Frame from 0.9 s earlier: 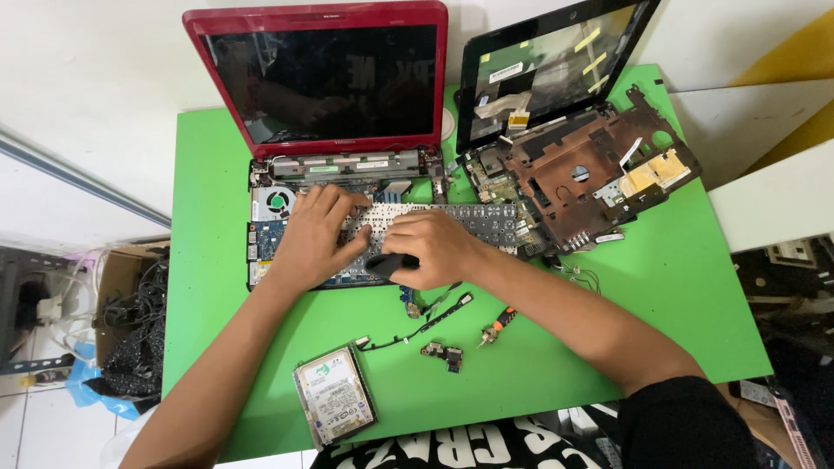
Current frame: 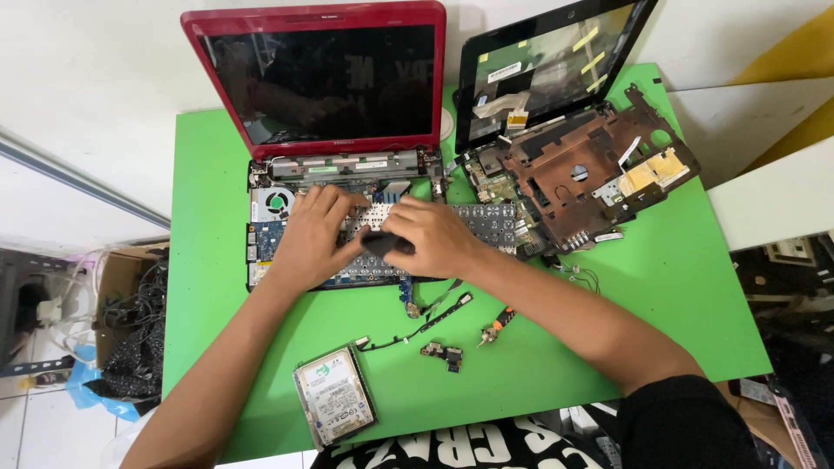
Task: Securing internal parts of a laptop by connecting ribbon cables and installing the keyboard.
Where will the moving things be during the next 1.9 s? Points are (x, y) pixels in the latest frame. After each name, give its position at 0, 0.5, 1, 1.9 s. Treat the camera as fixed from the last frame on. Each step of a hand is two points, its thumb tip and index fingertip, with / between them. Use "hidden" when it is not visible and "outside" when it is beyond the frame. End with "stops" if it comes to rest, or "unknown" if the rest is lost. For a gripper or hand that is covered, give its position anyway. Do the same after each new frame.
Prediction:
small black cleaning pad: (383, 244) (391, 259) (383, 222) (386, 211)
right hand: (383, 249)/(383, 236) (393, 256)/(399, 258) (393, 222)/(387, 210) (399, 210)/(391, 196)

